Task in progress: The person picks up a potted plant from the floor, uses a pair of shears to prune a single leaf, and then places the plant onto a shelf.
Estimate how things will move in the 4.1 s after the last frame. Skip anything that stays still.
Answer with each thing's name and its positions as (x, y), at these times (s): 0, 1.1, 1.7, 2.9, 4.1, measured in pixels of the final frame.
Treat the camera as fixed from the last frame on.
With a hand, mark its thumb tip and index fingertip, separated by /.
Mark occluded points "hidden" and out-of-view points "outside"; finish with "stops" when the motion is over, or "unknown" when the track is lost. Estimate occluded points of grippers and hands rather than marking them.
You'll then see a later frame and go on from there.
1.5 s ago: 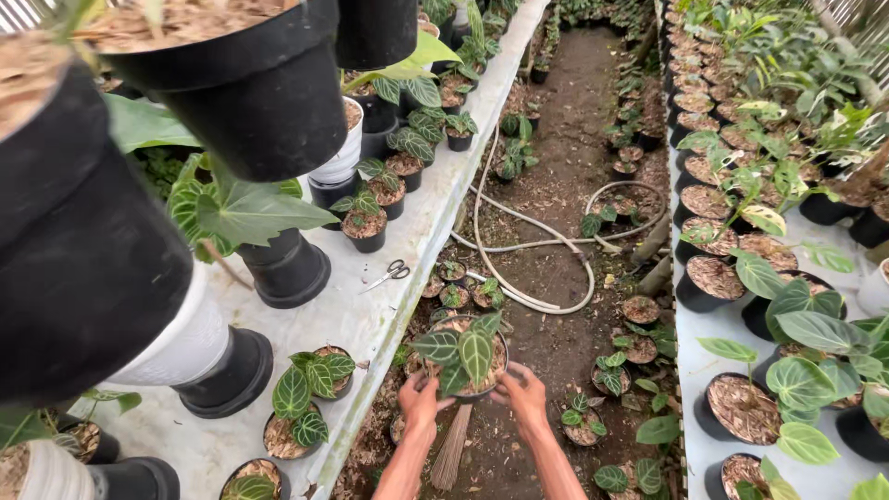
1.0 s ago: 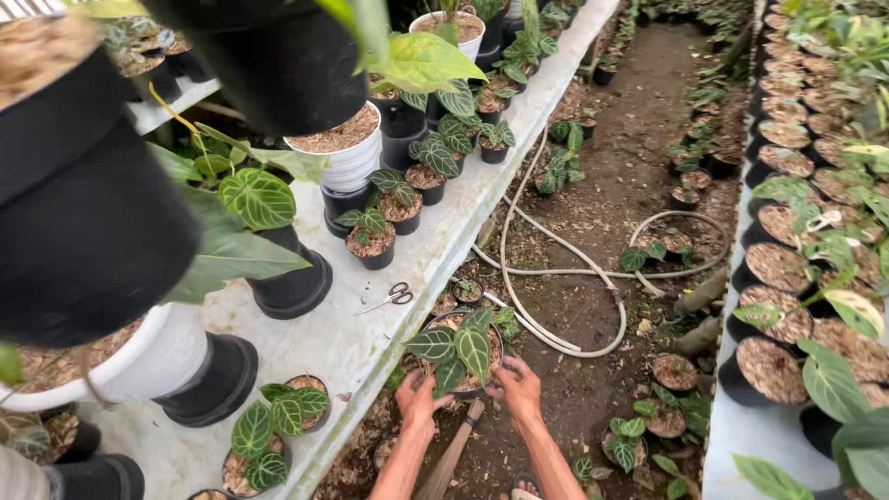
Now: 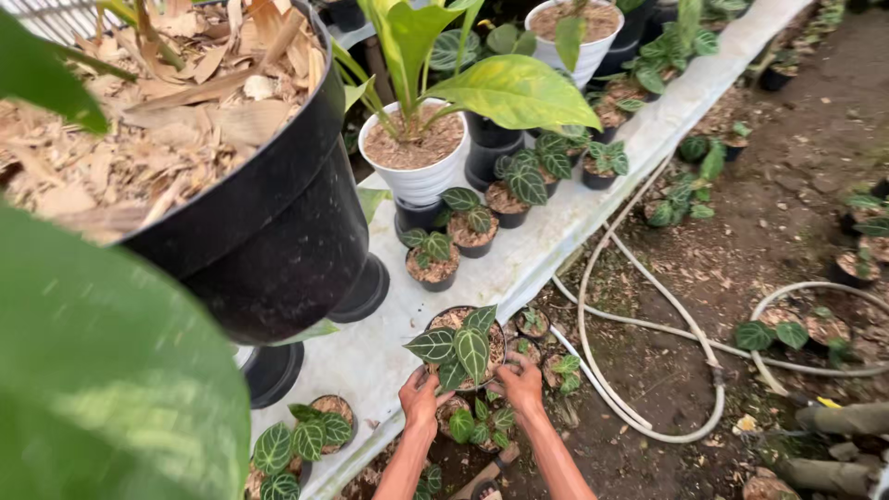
small potted plant with dark pointed leaves: (461, 347) (443, 308) (414, 312) (391, 293) (391, 293)
left hand: (436, 377)/(427, 367) (441, 343)/(427, 347) (414, 341)/(401, 348) (381, 322)/(386, 322) (441, 329)/(440, 331)
right hand: (499, 370)/(506, 355) (477, 300)/(474, 291) (445, 305)/(444, 301) (420, 297)/(423, 296) (462, 335)/(454, 328)

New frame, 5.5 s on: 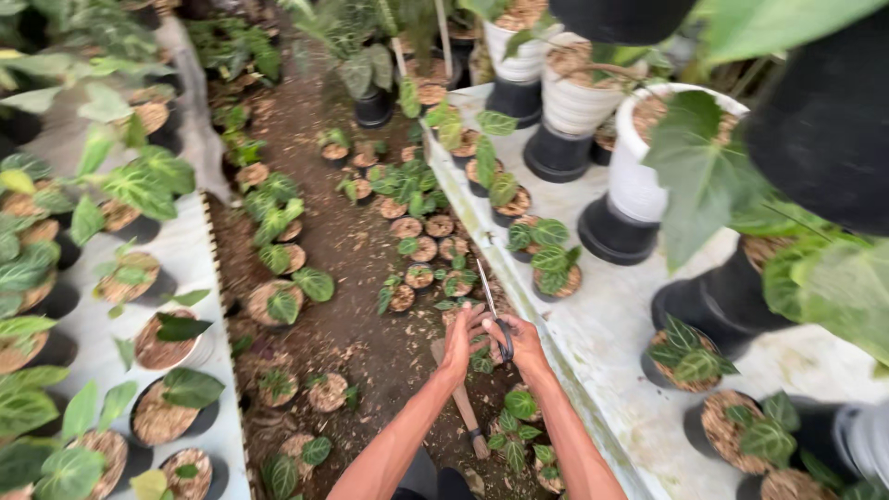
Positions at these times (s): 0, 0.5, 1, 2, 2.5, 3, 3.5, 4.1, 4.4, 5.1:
black-handled shears: (496, 318) (410, 285) (354, 268) (337, 218) (310, 193) (285, 155) (279, 146) (300, 226) (309, 246) (317, 249)
left hand: (465, 306)/(481, 306) (357, 304)/(383, 307) (259, 299)/(292, 293) (265, 256)/(275, 253) (256, 224)/(260, 222) (230, 178)/(236, 178) (237, 182)/(241, 183) (287, 242)/(290, 240) (295, 248)/(299, 245) (309, 257)/(308, 267)
right hand: (485, 321)/(486, 324) (402, 290)/(405, 295) (345, 269)/(350, 279) (330, 220)/(338, 229) (303, 195)/(311, 205) (276, 155)/(284, 165) (272, 146)/(280, 157) (296, 227)/(301, 232) (306, 248)/(310, 252) (314, 252)/(316, 253)

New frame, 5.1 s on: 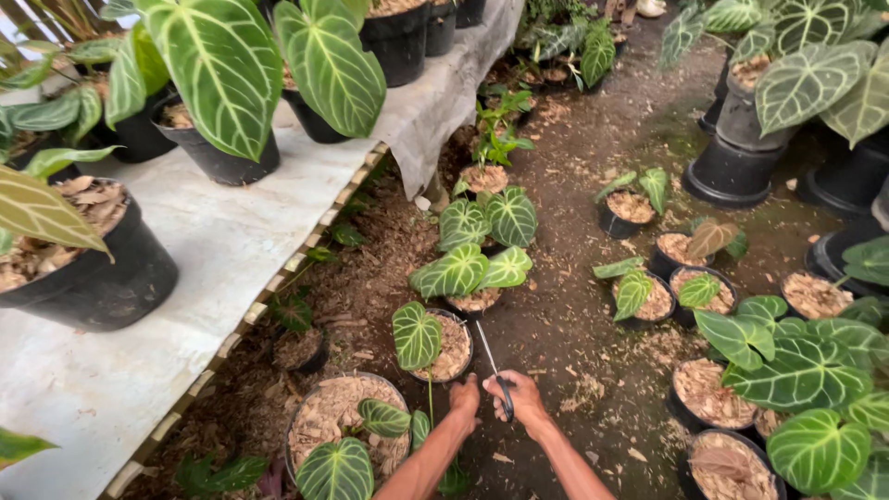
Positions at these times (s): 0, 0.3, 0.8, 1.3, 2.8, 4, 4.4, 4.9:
black-handled shears: (497, 376) (496, 376) (509, 381) (526, 412) (514, 411) (522, 402) (546, 398) (619, 395)
black potted plant with sparse veined leaves: (439, 347) (442, 342) (470, 351) (507, 366) stops
single veined leaf with long stem: (415, 336) (415, 336) (438, 330) (410, 387) (405, 384) (417, 342) (508, 322) (590, 388)
left hand: (473, 370)/(460, 379) (447, 369)/(441, 382) (459, 369)/(458, 381) (478, 374)/(471, 375) (460, 362)/(465, 361) (469, 360)/(479, 361) (521, 374)/(526, 382) (551, 421)/(554, 433)
right hand: (488, 382)/(489, 385) (484, 381)/(487, 384) (498, 387)/(501, 390) (517, 420)/(522, 425) (497, 411)/(504, 411) (510, 408)/(517, 416) (539, 411)/(543, 415) (605, 397)/(608, 400)

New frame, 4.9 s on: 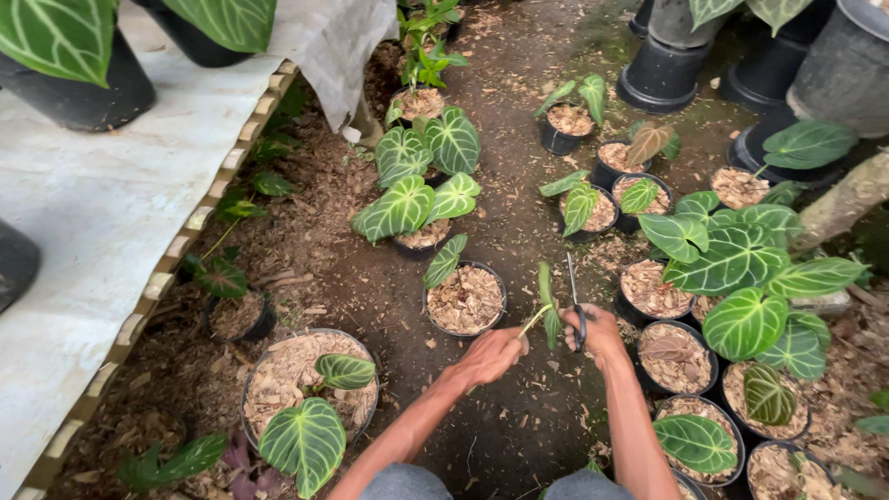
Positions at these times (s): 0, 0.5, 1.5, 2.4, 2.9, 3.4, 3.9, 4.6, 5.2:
black-handled shears: (576, 307) (539, 331) (510, 371) stops
black potted plant with sparse veined leaves: (464, 299) (464, 299) (466, 295) (465, 297) (465, 299) (466, 299) (465, 304) (472, 316) (464, 321)
single veined leaf with long stem: (549, 306) (533, 359) stops
left hand: (515, 343)/(519, 353) (441, 316)/(438, 317) (460, 315)/(446, 288) (459, 298)/(455, 289) (456, 301)/(453, 294) (462, 305)/(461, 289) (437, 315)/(416, 298) (425, 302)/(414, 293) (452, 326)/(445, 303)
right hand: (563, 312)/(566, 314) (528, 334)/(536, 336) (478, 308)/(475, 279) (460, 325)/(469, 276) (467, 308)/(471, 293) (470, 322)/(477, 283) (487, 313)/(510, 304) (504, 310)/(505, 297) (474, 308)/(484, 293)

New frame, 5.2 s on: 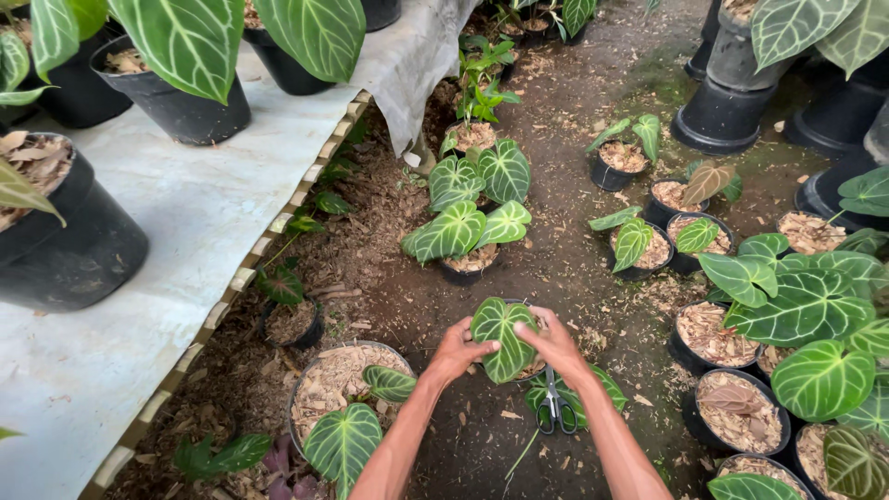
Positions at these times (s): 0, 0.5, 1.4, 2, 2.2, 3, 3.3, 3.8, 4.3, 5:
black potted plant with sparse veined leaves: (513, 342) (513, 342) (513, 342) (517, 335) (520, 317) (575, 297) (597, 296) (604, 292) stops
left hand: (497, 346)/(490, 323) (491, 346)/(485, 328) (462, 339)/(453, 331) (484, 350)/(482, 349) (492, 336)/(485, 334) (522, 330)/(516, 323) (524, 328)/(521, 323) (509, 316)/(507, 314) (505, 309)/(506, 306) (447, 305)/(447, 301)
right hand: (520, 329)/(530, 317) (515, 346)/(516, 321) (539, 348)/(538, 355) (533, 361)/(541, 349) (540, 348)/(564, 342) (602, 317)/(592, 327) (615, 317)/(611, 323) (609, 313)/(612, 315) (568, 314)/(559, 316) (475, 270)/(491, 267)

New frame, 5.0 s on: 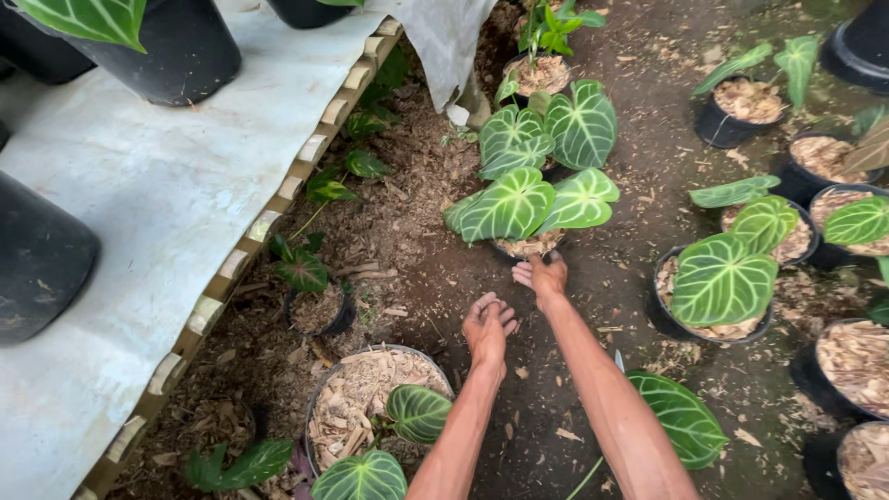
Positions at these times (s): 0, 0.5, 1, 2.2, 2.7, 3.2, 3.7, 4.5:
black-handled shears: (620, 362) (620, 362) (620, 362) (620, 362) (620, 362) (620, 362) (620, 362) (626, 444)
potted plant with four broad bright veined leaves: (529, 215) (563, 268) (572, 318) (578, 351) stops
left hand: (494, 302)/(495, 296) (463, 316)/(457, 308) (479, 319)/(467, 314) (567, 369)/(539, 337) (573, 357)/(550, 330) (502, 328)/(526, 340) (517, 362)/(512, 362) (536, 366)/(529, 362)
right hand: (531, 255)/(552, 249) (573, 270)/(571, 258) (598, 300)/(595, 290) (609, 376)/(614, 347) (607, 359)/(603, 343) (660, 335)/(622, 351) (615, 361)/(606, 350) (609, 410)/(620, 397)

